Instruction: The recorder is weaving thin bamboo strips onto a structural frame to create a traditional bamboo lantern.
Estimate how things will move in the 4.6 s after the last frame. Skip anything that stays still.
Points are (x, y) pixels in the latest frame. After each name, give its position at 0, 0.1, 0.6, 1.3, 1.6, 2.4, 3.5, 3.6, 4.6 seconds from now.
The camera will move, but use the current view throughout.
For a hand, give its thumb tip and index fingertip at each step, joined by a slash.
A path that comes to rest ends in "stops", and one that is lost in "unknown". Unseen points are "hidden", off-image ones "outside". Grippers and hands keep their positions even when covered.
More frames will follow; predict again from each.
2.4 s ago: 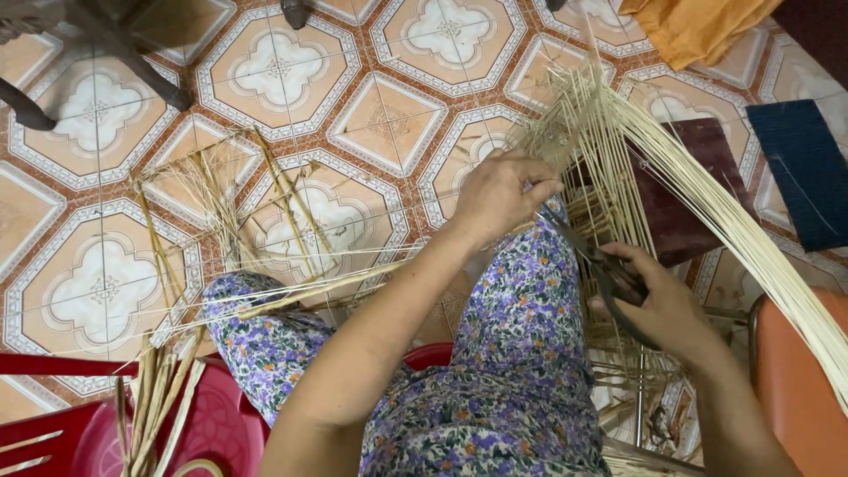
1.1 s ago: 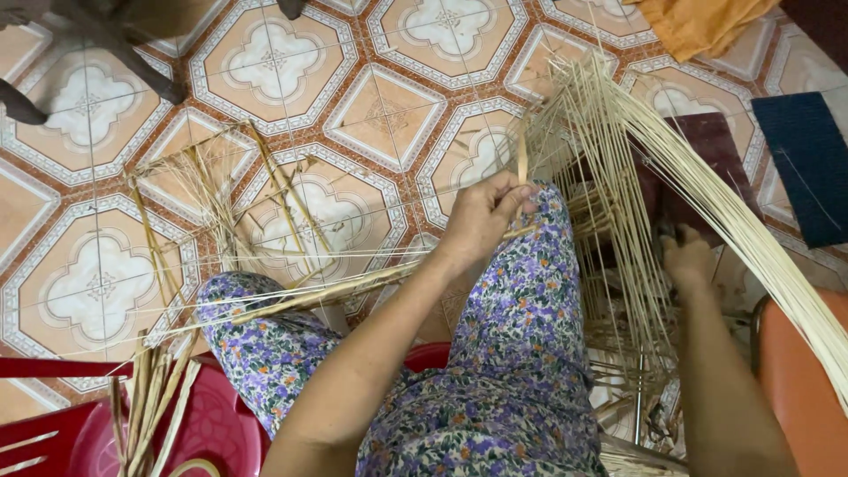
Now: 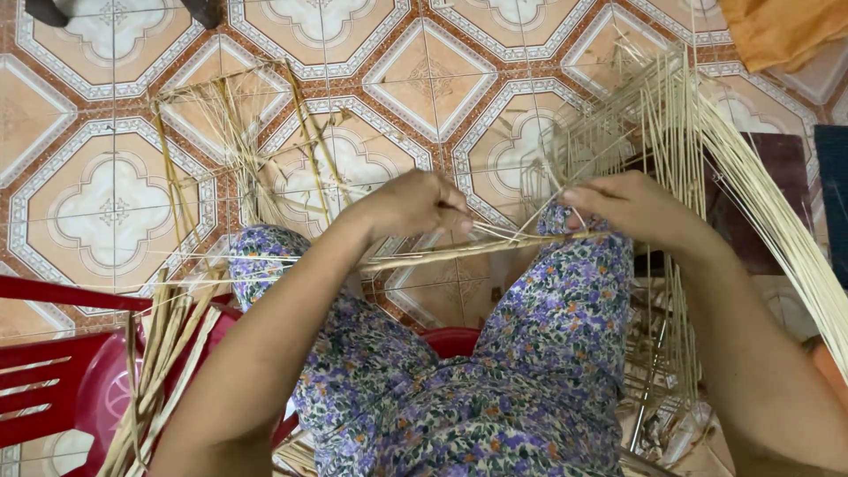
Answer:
rectangular bamboo lantern frame with thin strips: (444, 253) (445, 252) (425, 257) (429, 260) (436, 260) (445, 259) (422, 196) (417, 191) (414, 170)
left hand: (471, 228)/(465, 227) (482, 203)/(479, 199) (388, 189)/(336, 196) (337, 236)/(295, 220) (389, 238)/(395, 233) (395, 175)/(407, 197) (468, 296)/(469, 293) (462, 292)/(464, 293) (450, 263)/(448, 260)
right hand: (574, 198)/(572, 213) (529, 209)/(536, 211) (492, 217)/(491, 186) (467, 211)/(470, 220) (445, 224)/(452, 233) (428, 239)/(422, 207) (456, 274)/(480, 218) (451, 268)/(480, 210) (397, 221)/(429, 166)

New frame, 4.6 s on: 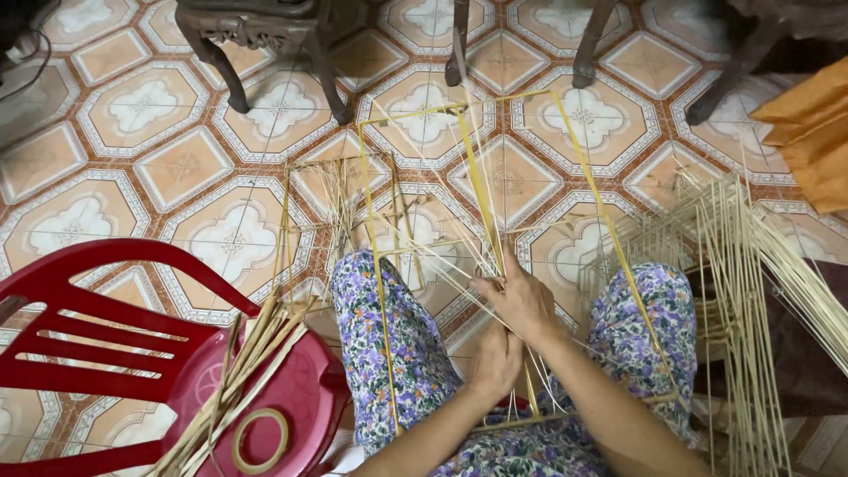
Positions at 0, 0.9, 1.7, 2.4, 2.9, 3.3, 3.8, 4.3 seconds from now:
rectangular bamboo lantern frame with thin strips: (493, 241) (487, 248) (513, 263) (511, 255) (508, 253) (518, 248) (511, 241) (502, 244)
left hand: (515, 328)/(512, 326) (502, 244)/(482, 250) (520, 251)/(499, 260) (528, 276)/(509, 278) (509, 247)/(510, 269) (496, 238)/(498, 252) (486, 230)/(490, 241) (486, 235)/(489, 240)
right hand: (475, 281)/(509, 240) (498, 283)/(503, 256) (537, 283)/(533, 276) unknown

